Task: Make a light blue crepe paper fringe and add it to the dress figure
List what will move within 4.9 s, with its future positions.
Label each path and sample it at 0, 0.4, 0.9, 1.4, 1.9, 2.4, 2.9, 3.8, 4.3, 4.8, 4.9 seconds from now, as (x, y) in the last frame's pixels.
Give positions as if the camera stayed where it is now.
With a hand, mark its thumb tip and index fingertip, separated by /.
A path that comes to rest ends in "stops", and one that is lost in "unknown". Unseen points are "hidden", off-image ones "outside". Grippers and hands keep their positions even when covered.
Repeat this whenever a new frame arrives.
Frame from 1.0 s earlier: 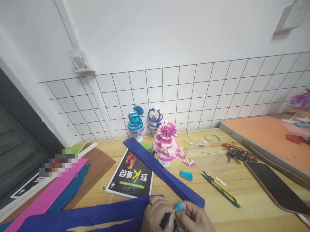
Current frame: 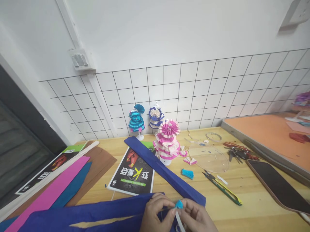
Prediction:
light blue crepe paper piece: (179, 206) (178, 206) (177, 210) (177, 210) (174, 211) (173, 211) (172, 213) (175, 223) (169, 215) (167, 211) (169, 212)
roll of white double-sided tape: (181, 225) (178, 226) (180, 230) (180, 230) (180, 227) (178, 228) (178, 229) outside outside stops
left hand: (171, 210)/(176, 211) (170, 207)/(176, 214) (170, 207)/(175, 214) (170, 208)/(173, 215) (173, 208)/(170, 212) (173, 207)/(169, 211) (173, 204)/(171, 208) (178, 215)/(172, 218) (172, 207)/(167, 212) (169, 204)/(164, 208) (171, 206)/(167, 211)
right hand: (175, 206)/(180, 217) (175, 206)/(181, 218) (177, 209)/(180, 219) (177, 208)/(175, 206) (177, 209)/(176, 189) (174, 214)/(181, 181) (174, 216)/(180, 182) (180, 203)/(175, 195) outside unknown

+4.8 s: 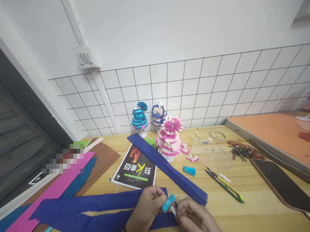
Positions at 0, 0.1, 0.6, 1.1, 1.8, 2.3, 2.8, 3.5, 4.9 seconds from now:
light blue crepe paper piece: (169, 204) (170, 205) (174, 210) (175, 213) (177, 215) (179, 209) (179, 211) (182, 205) (179, 206)
roll of white double-sided tape: (182, 229) (182, 229) hidden hidden (179, 226) (179, 222) (181, 222) (186, 219) (186, 225)
left hand: (170, 197)/(166, 201) (172, 199)/(168, 204) (176, 204)/(172, 209) (175, 205)/(172, 210) (177, 208)/(173, 211) (173, 199)/(168, 192) (163, 190)/(166, 187) (178, 211)/(185, 203) (175, 211)/(179, 207)

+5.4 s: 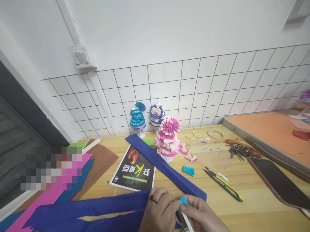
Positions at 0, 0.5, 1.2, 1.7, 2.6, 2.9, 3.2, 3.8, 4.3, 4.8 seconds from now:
light blue crepe paper piece: (183, 202) (182, 204) (174, 199) (175, 199) (175, 201) (178, 204) (178, 204) (180, 205) (182, 208) (177, 205)
roll of white double-sided tape: (187, 226) (186, 227) (183, 229) (184, 229) (184, 226) (183, 228) (184, 227) (186, 229) (185, 231) outside
left hand: (173, 207)/(185, 203) (175, 204)/(180, 208) (168, 200)/(175, 201) (169, 203)/(176, 202) (174, 201)/(174, 205) (176, 206)/(177, 209) (177, 206)/(178, 211) (180, 208)/(184, 209) (175, 208)/(175, 204) (173, 205)/(173, 211)
right hand: (182, 206)/(185, 211) (180, 210)/(177, 205) (176, 214)/(174, 205) (175, 208)/(175, 212) (176, 209)/(170, 198) (177, 209)/(172, 198) (177, 208)/(176, 206) (178, 208)/(182, 207) (176, 212)/(181, 212) (176, 220)/(177, 209)

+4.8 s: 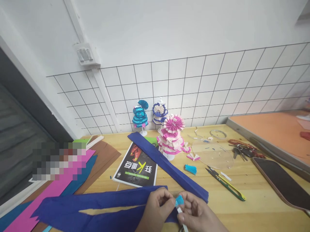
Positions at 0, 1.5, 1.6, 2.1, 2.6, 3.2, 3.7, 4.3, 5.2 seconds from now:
light blue crepe paper piece: (179, 202) (181, 202) (181, 202) (179, 200) (180, 197) (179, 196) (179, 195) stops
roll of white double-sided tape: (185, 227) (183, 221) (184, 222) (186, 226) (188, 225) (187, 226) (188, 226) (189, 228) (186, 226)
left hand: (176, 201)/(175, 207) (173, 202)/(177, 206) (173, 201)/(179, 208) (175, 194)/(175, 194) (174, 207)/(183, 202) (173, 203)/(180, 203) (171, 199)/(179, 200) (170, 199)/(178, 203) (171, 197)/(176, 201)
right hand: (178, 215)/(179, 206) (178, 206)/(181, 214) (178, 204)/(182, 214) (179, 200)/(184, 212) (181, 200)/(181, 208) (179, 202)/(177, 208) (179, 200)/(178, 206) (179, 200)/(177, 206) (179, 201)/(176, 196)

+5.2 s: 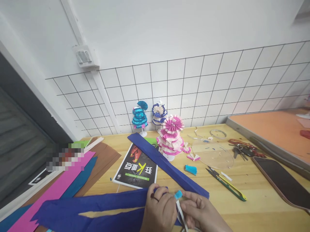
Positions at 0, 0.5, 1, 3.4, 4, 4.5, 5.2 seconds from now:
roll of white double-sided tape: (187, 228) (189, 229) (184, 226) hidden outside outside outside
yellow thread snips: (227, 184) (227, 184) (227, 184) (227, 184) (222, 180) (214, 193) (198, 220)
right hand: (179, 202)/(176, 197) (182, 198)/(182, 190) (179, 207)/(183, 218) (172, 184)/(168, 179) (231, 191)/(220, 183) unknown

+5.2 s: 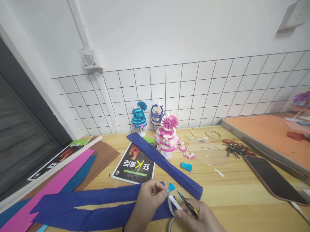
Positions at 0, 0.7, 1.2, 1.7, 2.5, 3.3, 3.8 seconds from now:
light blue crepe paper piece: (170, 189) (170, 191) (176, 203) (178, 210) (181, 217) (179, 208) (176, 193)
roll of white double-sided tape: (175, 224) (176, 222) (181, 226) stops
yellow thread snips: (190, 207) (190, 211) (190, 213) hidden hidden hidden hidden
left hand: (167, 192)/(166, 194) (172, 193)/(166, 193) (178, 206)/(171, 203) (180, 214)/(174, 209) (177, 222)/(177, 215) (178, 211)/(173, 205) (174, 195)/(171, 196)

